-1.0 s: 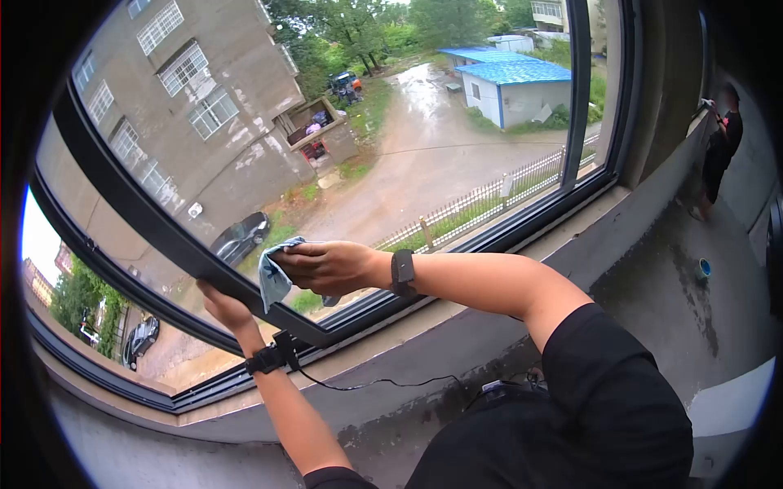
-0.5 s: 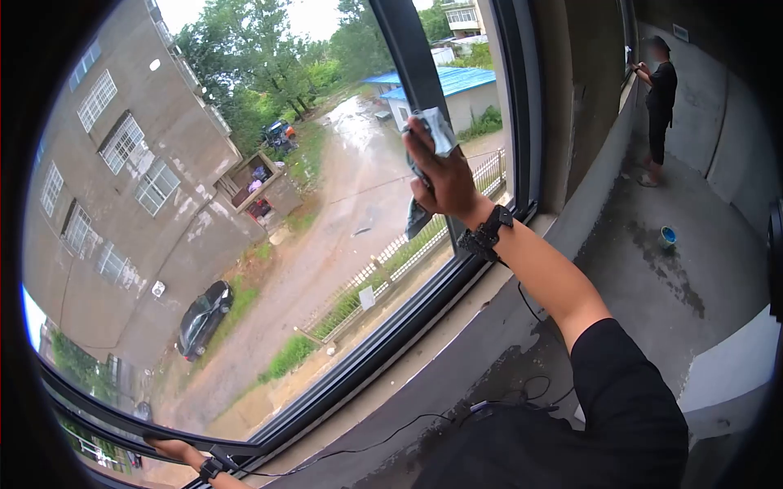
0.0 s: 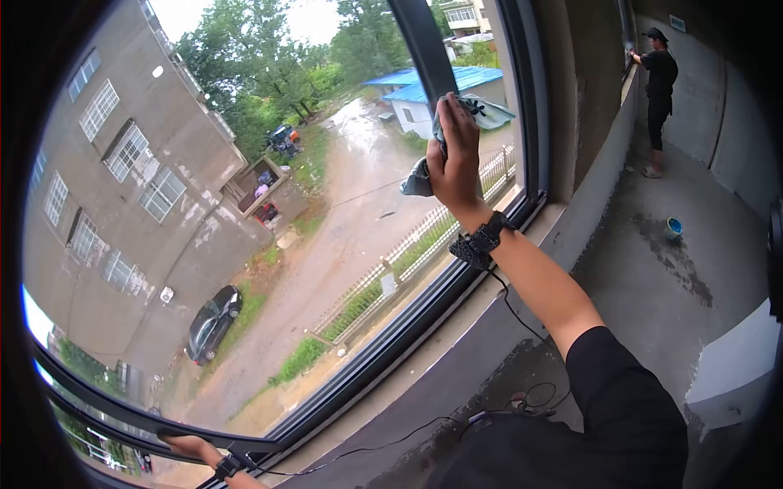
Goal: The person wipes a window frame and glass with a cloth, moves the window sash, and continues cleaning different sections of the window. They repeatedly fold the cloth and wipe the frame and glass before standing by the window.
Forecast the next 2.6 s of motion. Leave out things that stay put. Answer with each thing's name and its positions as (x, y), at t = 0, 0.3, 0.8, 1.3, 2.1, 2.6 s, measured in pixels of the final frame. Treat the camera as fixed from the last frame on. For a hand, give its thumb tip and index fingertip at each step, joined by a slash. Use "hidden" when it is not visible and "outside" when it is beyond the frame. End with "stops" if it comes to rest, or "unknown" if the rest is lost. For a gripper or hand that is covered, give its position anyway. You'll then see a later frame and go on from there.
light blue cleaning cloth: (462, 125) (211, 341) (210, 457) (211, 419) (495, 152) (270, 450)
black-framed glass window sash: (245, 220) (210, 292) (215, 339) (216, 333) (266, 267) (198, 337)
left hand: (159, 432)/(173, 422) (165, 428)/(177, 414) (161, 431)/(175, 415) (161, 431)/(180, 418) (159, 436)/(170, 423) (233, 472)/(210, 453)
right hand: (435, 141)/(445, 102) (245, 387)/(227, 396) (237, 474)/(215, 478) (238, 426)/(216, 427) (494, 151)/(509, 131) (277, 447)/(255, 437)

